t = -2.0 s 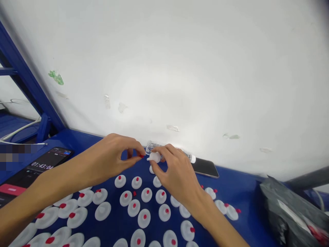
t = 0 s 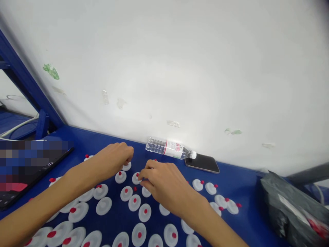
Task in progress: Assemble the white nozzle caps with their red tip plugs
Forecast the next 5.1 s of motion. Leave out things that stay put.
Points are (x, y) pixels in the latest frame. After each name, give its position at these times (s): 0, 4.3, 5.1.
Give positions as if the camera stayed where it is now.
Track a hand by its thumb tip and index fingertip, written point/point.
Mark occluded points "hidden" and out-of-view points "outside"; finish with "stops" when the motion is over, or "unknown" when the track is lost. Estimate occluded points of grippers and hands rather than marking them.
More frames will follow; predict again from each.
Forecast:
left hand: (119, 159)/(125, 165) (99, 180)/(106, 183) (99, 177)/(107, 180)
right hand: (144, 180)/(142, 183) (137, 181)/(139, 189) (137, 183)/(134, 190)

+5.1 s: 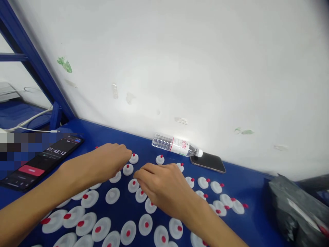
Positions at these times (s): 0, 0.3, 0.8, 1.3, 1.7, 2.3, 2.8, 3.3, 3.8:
white nozzle cap: (113, 196) (113, 196) (113, 196) (109, 200) (115, 207) (116, 207) (116, 207) (136, 161) (136, 161)
red tip plug: hidden hidden hidden hidden hidden (119, 208) (122, 199) (144, 159) (144, 160)
left hand: (108, 168)/(116, 171) (109, 162)/(110, 166) (109, 168)/(117, 167) (110, 172)/(117, 168) (107, 178)/(113, 169) (106, 167)/(111, 170) (107, 169)/(113, 171) (137, 173)/(133, 171) (144, 174)/(129, 172)
right hand: (145, 175)/(142, 182) (144, 177)/(139, 182) (124, 191)/(120, 197) (122, 196)/(113, 205) (126, 204)/(127, 215) (123, 205)/(120, 211) (129, 199)/(123, 205) (139, 161)/(136, 162) (136, 161)/(134, 158)

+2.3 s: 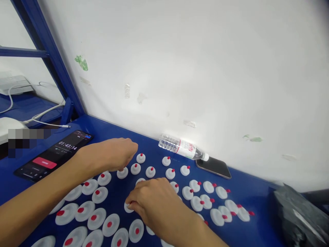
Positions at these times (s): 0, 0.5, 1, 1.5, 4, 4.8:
white nozzle cap: (129, 207) (129, 207) (148, 160) (148, 160) (129, 201) (132, 199)
red tip plug: (128, 205) (131, 197) (159, 159) (160, 160) hidden (132, 197)
left hand: (117, 164)/(122, 167) (117, 166)/(123, 169) (150, 172)/(145, 170) (157, 174)/(141, 170) (124, 155)/(127, 152) (170, 138)/(174, 149)
right hand: (132, 203)/(129, 209) (137, 197)/(132, 203) (152, 160)/(150, 162) (150, 160)/(149, 157) (134, 199)/(130, 204) (180, 150)/(167, 137)

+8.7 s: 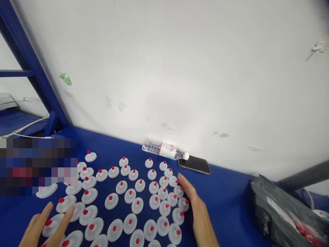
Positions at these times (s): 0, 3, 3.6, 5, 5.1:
pile of white nozzle caps with red tips: (138, 204) (141, 200) (163, 196) (165, 203) (164, 203)
right hand: (190, 187)/(180, 176) (166, 211)/(163, 206) (194, 190)/(185, 183) (185, 200)/(178, 186) (176, 209)/(173, 192)

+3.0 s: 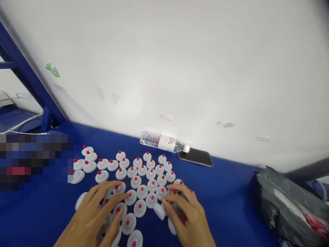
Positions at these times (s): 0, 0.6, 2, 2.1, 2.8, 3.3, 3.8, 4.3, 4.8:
pile of white nozzle caps with red tips: (140, 193) (165, 190) (167, 194) (166, 194) (166, 196) (168, 196) (167, 196) (168, 198) (162, 194)
right hand: (164, 206)/(160, 200) (193, 184)/(184, 176) (183, 194)/(176, 180) (174, 203)/(172, 186) (174, 203)/(172, 184) (178, 197)/(177, 196) (177, 197)/(172, 178) (182, 191)/(174, 181) (165, 170)/(162, 152)

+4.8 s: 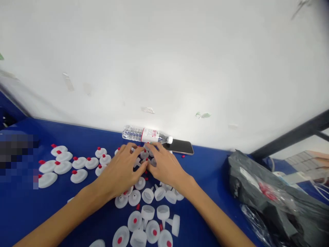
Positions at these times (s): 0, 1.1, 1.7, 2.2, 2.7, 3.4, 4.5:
pile of white nozzle caps with red tips: (145, 185) (147, 182) (147, 189) (140, 185) (143, 173) (144, 173) (142, 175)
left hand: (145, 161)/(145, 151) (143, 148)/(145, 150) (139, 164)/(141, 145) (137, 217)/(142, 198) (143, 191)/(151, 182) (143, 186)/(150, 183) (125, 176)/(137, 174)
right hand: (148, 163)/(145, 146) (159, 150)/(158, 152) (161, 193)/(163, 163) (150, 209)/(152, 192) (163, 181)/(158, 182) (165, 181)/(161, 172) (154, 201)/(149, 178)

